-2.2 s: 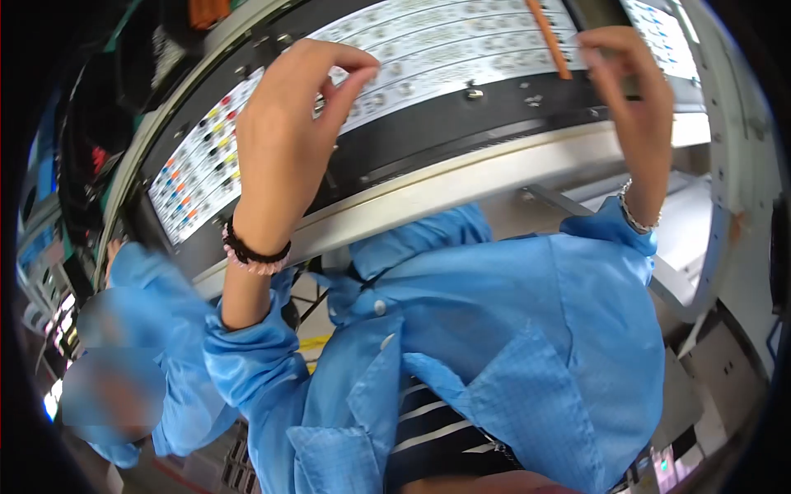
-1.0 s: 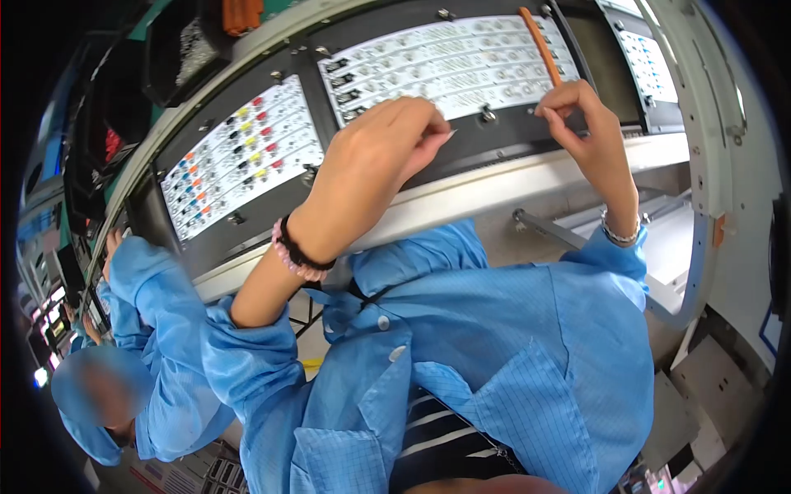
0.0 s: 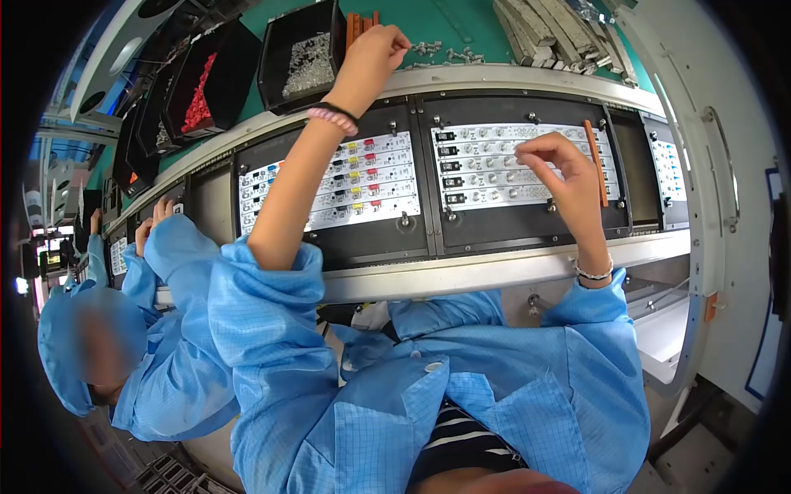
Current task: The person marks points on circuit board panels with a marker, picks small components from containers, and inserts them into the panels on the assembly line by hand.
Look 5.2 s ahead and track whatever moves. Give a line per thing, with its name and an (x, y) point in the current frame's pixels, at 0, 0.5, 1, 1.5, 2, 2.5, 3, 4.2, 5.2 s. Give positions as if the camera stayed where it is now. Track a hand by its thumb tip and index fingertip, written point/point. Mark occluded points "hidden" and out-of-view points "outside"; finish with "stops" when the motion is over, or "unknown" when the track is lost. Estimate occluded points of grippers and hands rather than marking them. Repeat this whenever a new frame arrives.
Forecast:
small metal component: (518, 154) (520, 187) (491, 192) (484, 189) (480, 178) (474, 167) (462, 141) stops
small metal component: (412, 47) (413, 254) (418, 264) (413, 265) (404, 268) (403, 268) (392, 266) (360, 230) (354, 231)
left hand: (403, 52)/(404, 43) (401, 249)/(400, 243) (406, 264)/(409, 254) (405, 267)/(408, 256) (397, 264)/(396, 260) (398, 267)/(396, 258) (386, 263)/(384, 255) (351, 225)/(360, 237) (343, 228)/(354, 236)
right hand: (524, 159)/(522, 147) (522, 185)/(522, 176) (492, 188)/(492, 178) (493, 182)/(488, 178) (467, 139)/(473, 136) (480, 165)/(480, 149) (465, 143)/(469, 136) stops

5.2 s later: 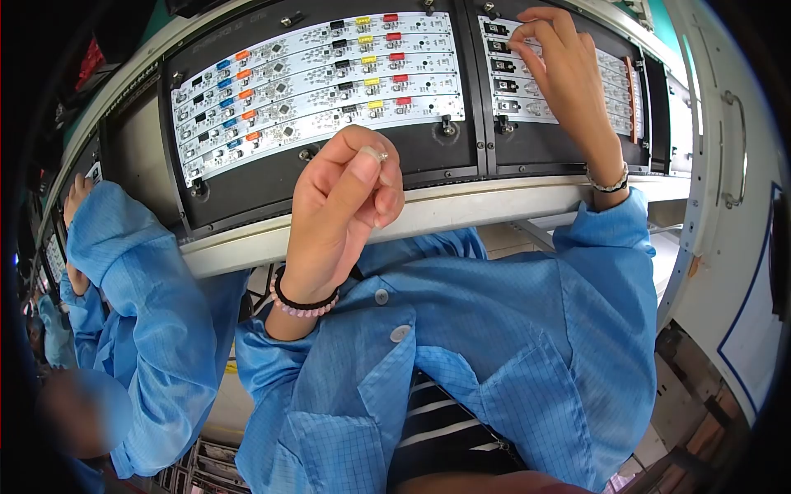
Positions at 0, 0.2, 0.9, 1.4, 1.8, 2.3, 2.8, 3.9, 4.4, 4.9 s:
small metal component: (382, 156) (381, 156) (407, 150) (411, 164) (405, 165) (404, 160) (538, 17) hidden hidden hidden
left hand: (364, 150)/(380, 162) (360, 152)/(380, 160) (388, 146)/(386, 174) (387, 165)/(395, 172) (400, 178)/(395, 171) (384, 167)/(398, 178) (387, 201)/(393, 202) (385, 213)/(389, 213) (378, 230)/(382, 223) (387, 222)/(389, 203)
right hand: (518, 47)/(523, 38) (520, 47)/(527, 37) (502, 68)/(501, 51) (412, 165)/(412, 145) (402, 164)/(399, 146) (411, 162)/(408, 143) (546, 22)/(548, 15) outside outside unknown

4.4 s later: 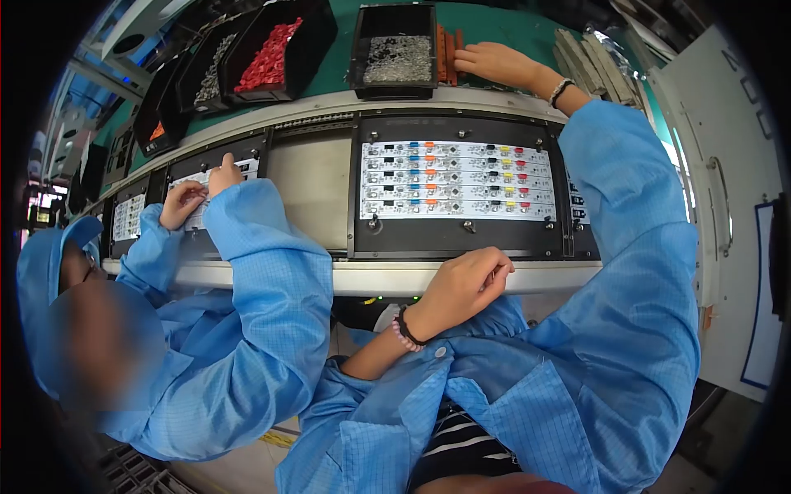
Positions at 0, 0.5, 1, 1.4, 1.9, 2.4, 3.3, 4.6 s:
orange strip: (460, 44) (551, 116) (613, 223) (591, 196) (579, 184) stops
left hand: (504, 272)/(506, 269) (506, 271)/(510, 259) (581, 260)/(590, 208) (583, 270)/(600, 234) (587, 272)/(596, 223) (586, 269)/(589, 224) (562, 296)/(582, 273) (349, 235)/(370, 214)
right hand: (472, 68)/(460, 63) (590, 85)/(584, 70) (652, 204)/(647, 204) (603, 161)/(598, 159) (581, 153)/(577, 150) (579, 153)/(581, 148) (605, 179)/(609, 147) (651, 228)/(653, 225)

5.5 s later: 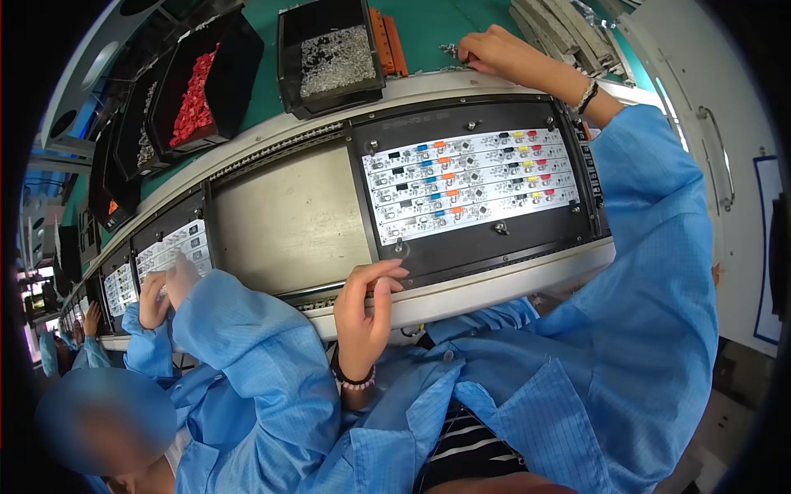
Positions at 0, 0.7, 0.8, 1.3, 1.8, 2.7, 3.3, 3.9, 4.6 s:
black carrier tray with color-component circuit boards: (473, 183) (473, 183) (473, 183) (473, 183) (473, 183) (473, 183) (473, 183) (471, 183) (384, 197)
left hand: (384, 279)/(392, 262) (378, 277)/(384, 263) (377, 277)/(382, 263) (375, 275)/(379, 260) (370, 275)/(375, 261) (351, 277)/(355, 269) (341, 279)/(344, 274) (382, 260)/(374, 211) (280, 282)/(280, 255)
right hand: (471, 62)/(467, 56) (469, 41)/(471, 38) (466, 43)/(467, 40) (403, 41)/(401, 33) (444, 52)/(437, 39) (458, 40)/(457, 33) (460, 32)/(459, 25) (493, 68)/(484, 53) (496, 50)/(496, 43)

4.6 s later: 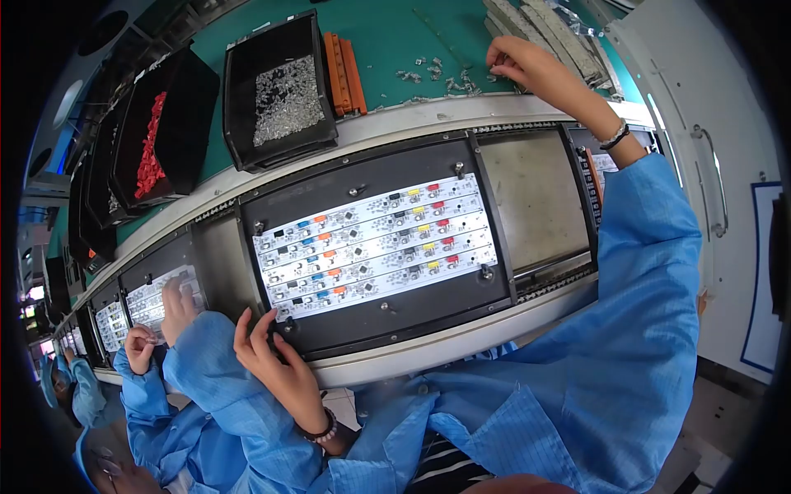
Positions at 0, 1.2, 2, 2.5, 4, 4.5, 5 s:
left hand: (276, 341)/(272, 316) (398, 311)/(399, 296) (389, 318)/(387, 305) (376, 344)/(377, 336) (360, 369)/(352, 362) (364, 378)/(354, 367) unknown
right hand: (495, 69)/(497, 61) (370, 198)/(344, 188) (536, 37)/(540, 8) (556, 32)/(560, 18) (571, 43)/(567, 21) (561, 42)/(556, 19) unknown

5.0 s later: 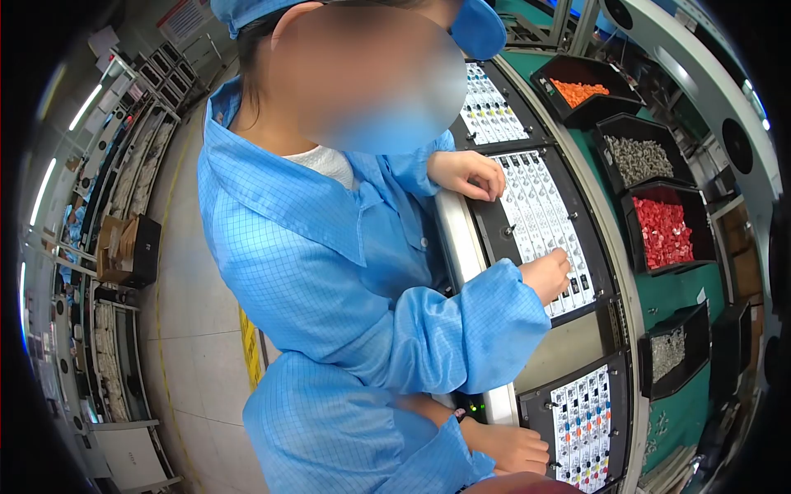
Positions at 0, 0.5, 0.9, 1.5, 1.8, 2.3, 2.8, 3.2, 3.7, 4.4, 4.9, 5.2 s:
green marker stick: hidden hidden hidden hidden hidden hidden (669, 477) (633, 493) outside (616, 484) (616, 442) (619, 448)

